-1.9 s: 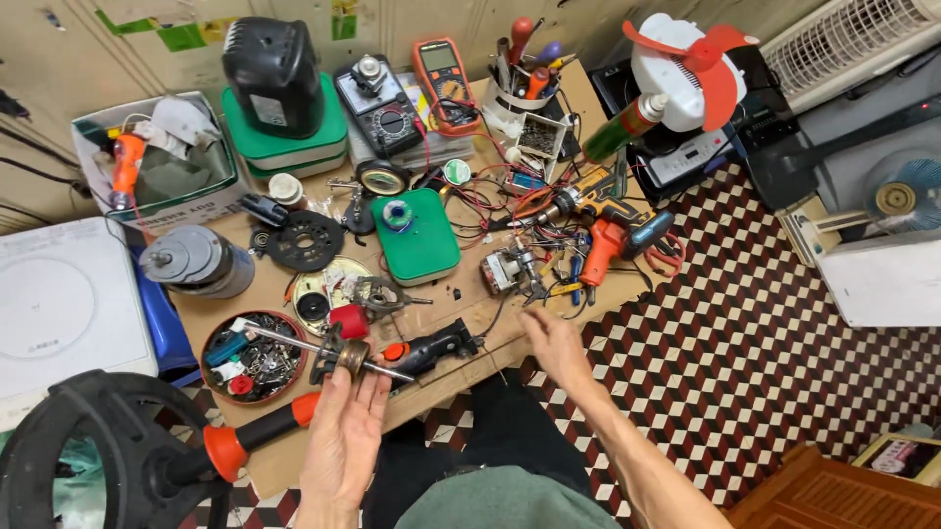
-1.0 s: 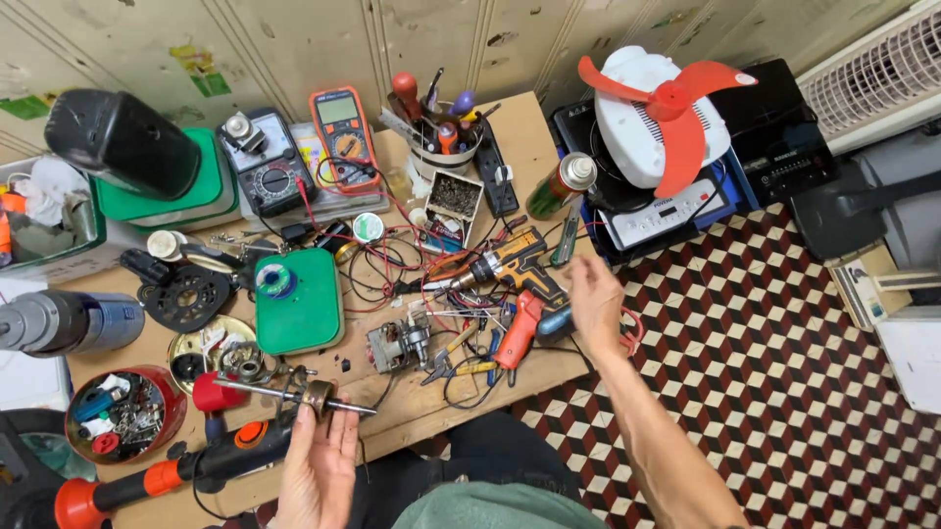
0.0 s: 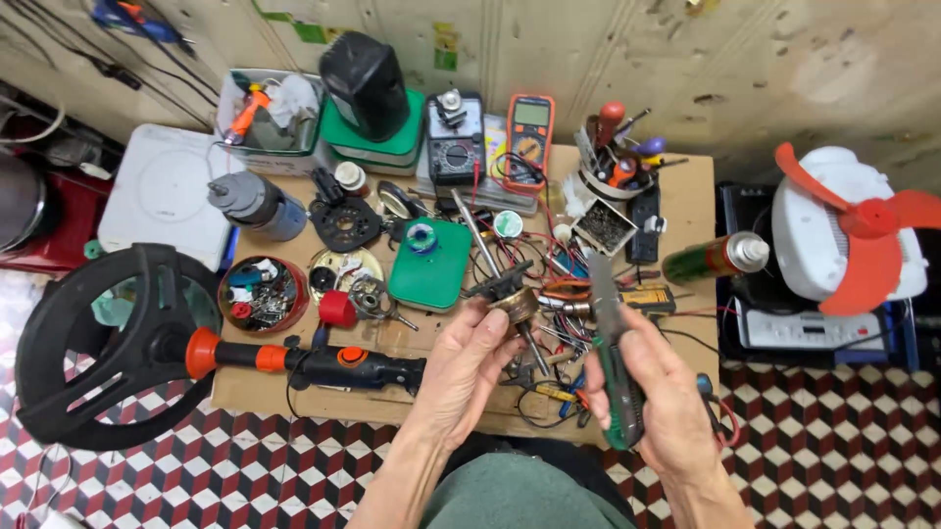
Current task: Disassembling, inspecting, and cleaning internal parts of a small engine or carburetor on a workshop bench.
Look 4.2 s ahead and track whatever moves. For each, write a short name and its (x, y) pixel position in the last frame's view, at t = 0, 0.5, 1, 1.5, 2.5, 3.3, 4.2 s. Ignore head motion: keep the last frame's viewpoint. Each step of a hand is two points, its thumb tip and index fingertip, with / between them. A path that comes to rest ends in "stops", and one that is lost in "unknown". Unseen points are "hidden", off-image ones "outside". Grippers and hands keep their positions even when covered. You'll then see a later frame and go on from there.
motor rotor with steel shaft: (512, 303) (393, 304) (412, 306) (424, 313) stops
green utility knife: (615, 360) (508, 353) (467, 335) (479, 334) (475, 342) (486, 337) (482, 348)
left hand: (497, 312)/(514, 289) (379, 330)/(403, 289) (422, 331)/(421, 301) (433, 337)/(429, 301) (429, 336)/(427, 303) (419, 339)/(427, 312) (413, 342)/(424, 311)
right hand: (636, 335)/(604, 299) (474, 315)/(458, 296) (446, 326)/(441, 287) (466, 323)/(461, 290) (461, 338)/(457, 303) (469, 331)/(465, 300) (467, 346)/(461, 308)

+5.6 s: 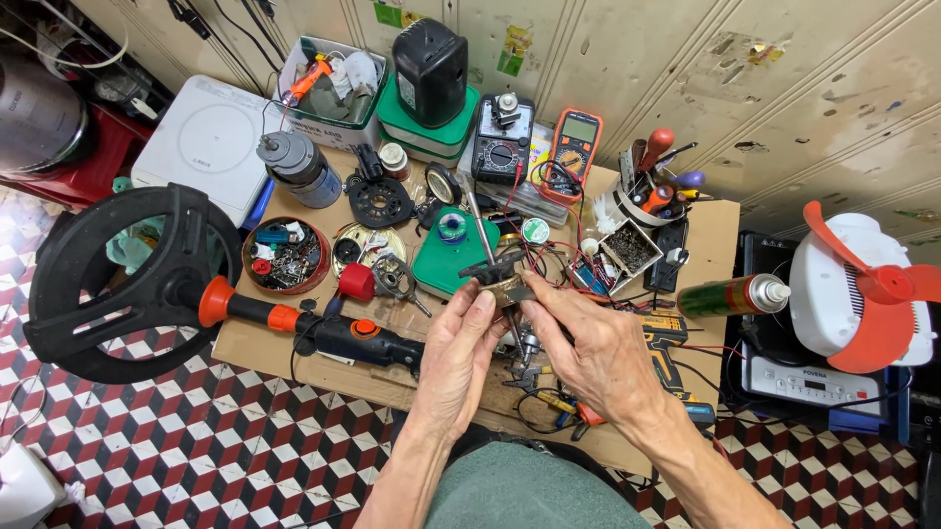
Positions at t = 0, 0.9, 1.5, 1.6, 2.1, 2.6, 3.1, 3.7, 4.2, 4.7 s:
motor rotor with steel shaft: (503, 282) (500, 281) (491, 285) (491, 285) (498, 289) (490, 288) (497, 285) (399, 298) (371, 326) (367, 319)
green utility knife: (544, 313) (544, 315) (523, 311) (526, 311) (539, 310) (536, 315) (540, 315) (625, 350) (580, 346) (580, 346)
left hand: (483, 295)/(498, 277) (484, 295)/(501, 279) (492, 304)/(495, 277) (493, 304)/(495, 276) (499, 308)/(501, 279) (491, 302)/(494, 273) (498, 304)/(500, 277) (397, 303)/(408, 294) (372, 326)/(379, 319) (376, 327)/(366, 320)
right hand: (532, 314)/(529, 271) (532, 314)/(532, 277) (523, 319)/(526, 279) (525, 317)/(527, 280) (536, 310)/(535, 281) (530, 318)/(526, 282) (534, 313)/(532, 282) (618, 313)/(611, 295) (451, 350)/(455, 325) (453, 401)/(470, 371)

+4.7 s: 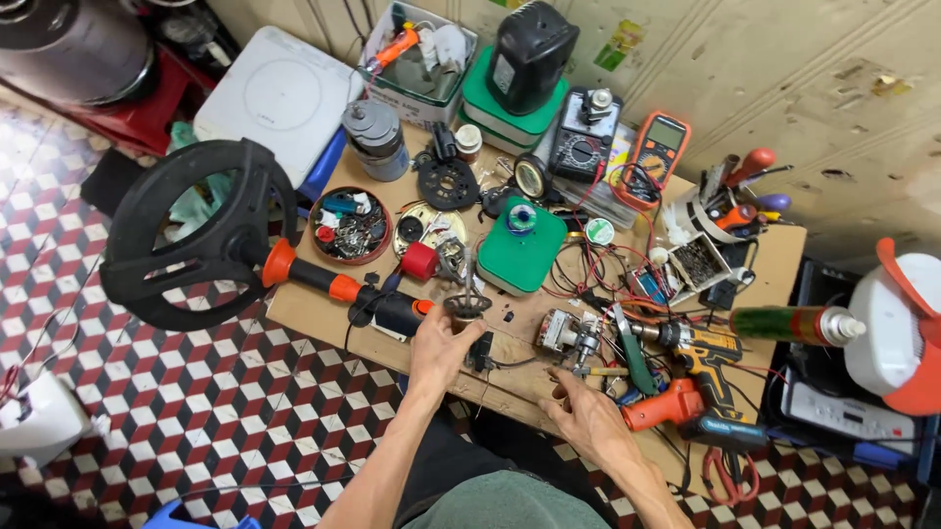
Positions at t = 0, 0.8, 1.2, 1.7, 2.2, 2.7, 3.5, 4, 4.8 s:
motor rotor with steel shaft: (468, 309) (507, 293) (517, 293) (507, 291) (506, 287) (499, 284) (515, 304) (515, 304) hidden
flat green-lidded tin: (520, 245) (520, 245) (534, 243) (553, 247) (545, 231) (545, 234) (542, 234) (542, 234) hidden
left hand: (478, 319)/(461, 309) (501, 305)/(517, 277) (511, 308)/(526, 277) (505, 312)/(503, 278) (509, 309)/(501, 279) (497, 301)/(493, 272) (501, 303)/(484, 280) (341, 522)/(354, 477) outside
right hand: (544, 402)/(558, 373) (579, 322)/(581, 311) (562, 260)/(562, 264) (595, 236)/(595, 232) (593, 200)/(597, 195) (571, 257)/(591, 259) (568, 329)/(553, 318) (428, 415)/(415, 413) outside

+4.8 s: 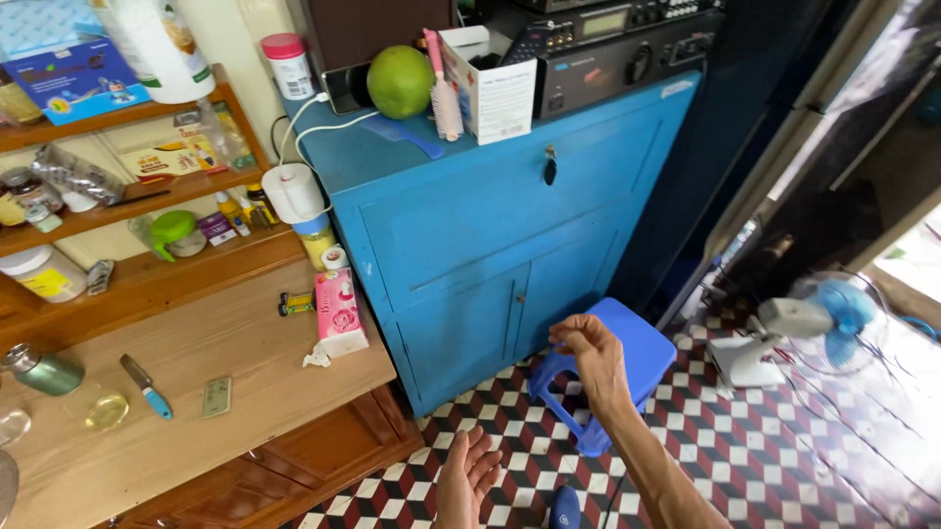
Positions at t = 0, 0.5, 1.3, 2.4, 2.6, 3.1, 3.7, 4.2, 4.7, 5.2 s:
blue lower cabinet door: (463, 335) (463, 335) (463, 335) (270, 298) (226, 309) (220, 341) (351, 325) stops
clear bottle with yellow cap: hidden hidden hidden hidden hidden hidden (407, 339) (458, 400) (460, 421) (433, 414)
pink tissue pack: (338, 312) (338, 312) (338, 312) (338, 312) (338, 312) (338, 312) (338, 312) (338, 312) (351, 330) (324, 356)
left hand: (458, 432)/(479, 434) (398, 370)/(419, 359) (361, 326)/(374, 326) (305, 362)/(264, 378) (215, 372)/(163, 391) (218, 388)/(169, 408) (366, 406)/(352, 406) (301, 378)/(288, 371) (327, 380)/(319, 380) (345, 402)/(356, 380)
right hand: (566, 333)/(556, 332) (538, 155)/(551, 148) (482, 150)/(491, 159) (399, 375)/(391, 371) (332, 303)/(330, 294) (304, 270)/(297, 256) (408, 355)/(403, 325) (463, 423)/(453, 382) (455, 447)/(464, 395) (428, 437)/(438, 391)

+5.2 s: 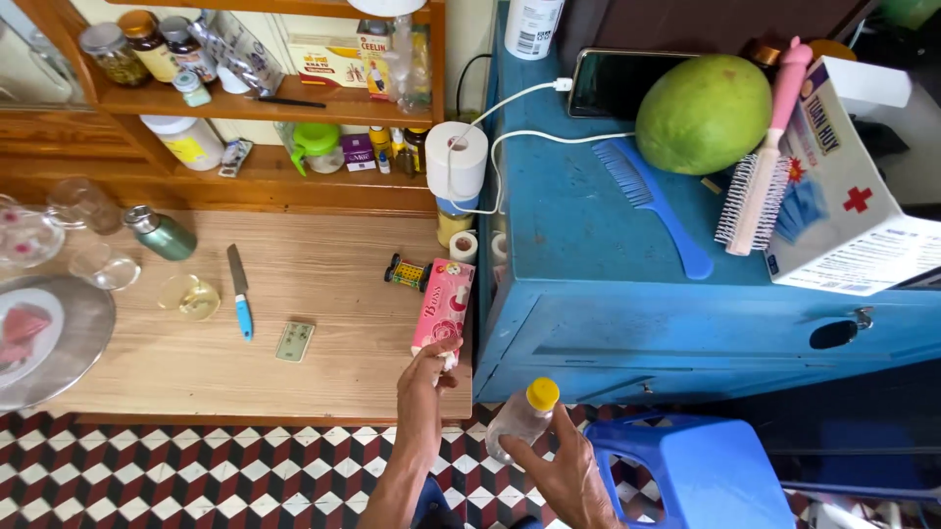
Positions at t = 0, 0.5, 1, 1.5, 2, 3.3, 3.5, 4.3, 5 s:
clear bottle with yellow cap: (520, 420) (516, 405) (494, 348) (513, 329) (481, 334) (439, 359) (467, 327) stops
pink tissue pack: (444, 309) (487, 291) stops
small toilet paper roll: (463, 245) (463, 245) (499, 232) (502, 228) (446, 241) (436, 337) (436, 337) (436, 337) (420, 359)
strip of white toilet paper: hidden hidden hidden hidden hidden hidden hidden (410, 404) (458, 479)
left hand: (440, 359)/(458, 342) (467, 256)/(468, 249) (502, 258)/(499, 262) (500, 236)/(498, 252) (441, 256)/(449, 256) (414, 321)/(417, 298) (401, 361)/(409, 314) (366, 339)/(349, 316) (421, 358)/(428, 325)
right hand: (506, 442)/(533, 397) (498, 441)/(526, 399) (477, 408)/(515, 388) (490, 391)/(528, 381) (470, 386)/(505, 371) (441, 403)/(479, 374) (438, 423)/(487, 388) (403, 416)/(411, 419) outside

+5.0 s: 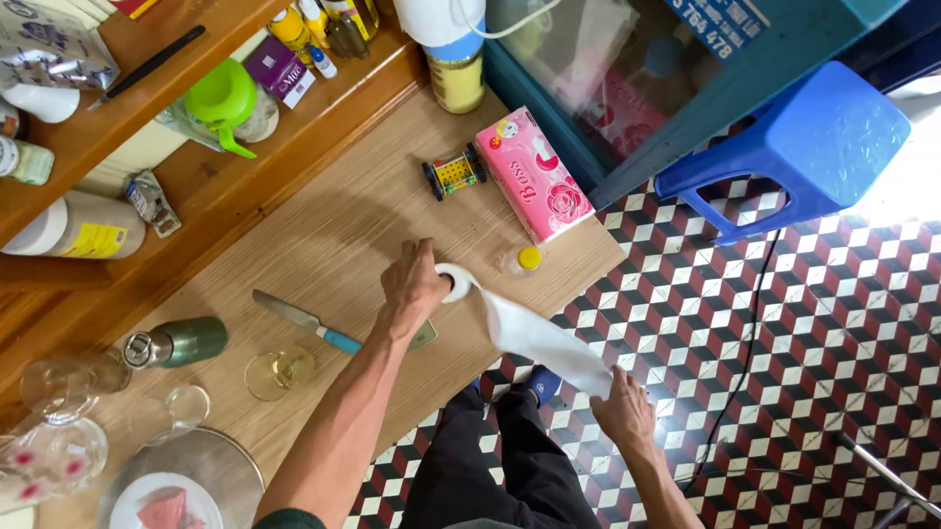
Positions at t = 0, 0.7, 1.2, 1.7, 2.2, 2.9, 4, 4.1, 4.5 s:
clear bottle with yellow cap: (519, 260) (519, 260) (519, 260) (551, 235) (924, 314) outside outside outside outside
small toilet paper roll: (451, 282) (463, 268) (478, 243) (446, 263) hidden hidden hidden hidden hidden
strip of white toilet paper: (544, 341) (483, 350) (521, 397) (641, 403) (779, 373) outside outside outside outside
left hand: (450, 280)/(428, 245) (452, 259)/(435, 216) (489, 242)/(469, 184) (543, 262)/(527, 233) (854, 355)/(870, 303) outside outside outside outside
right hand: (598, 381)/(606, 368) (480, 312)/(479, 306) (554, 382)/(553, 373) (683, 384)/(672, 372) (830, 362)/(869, 358) outside outside outside outside

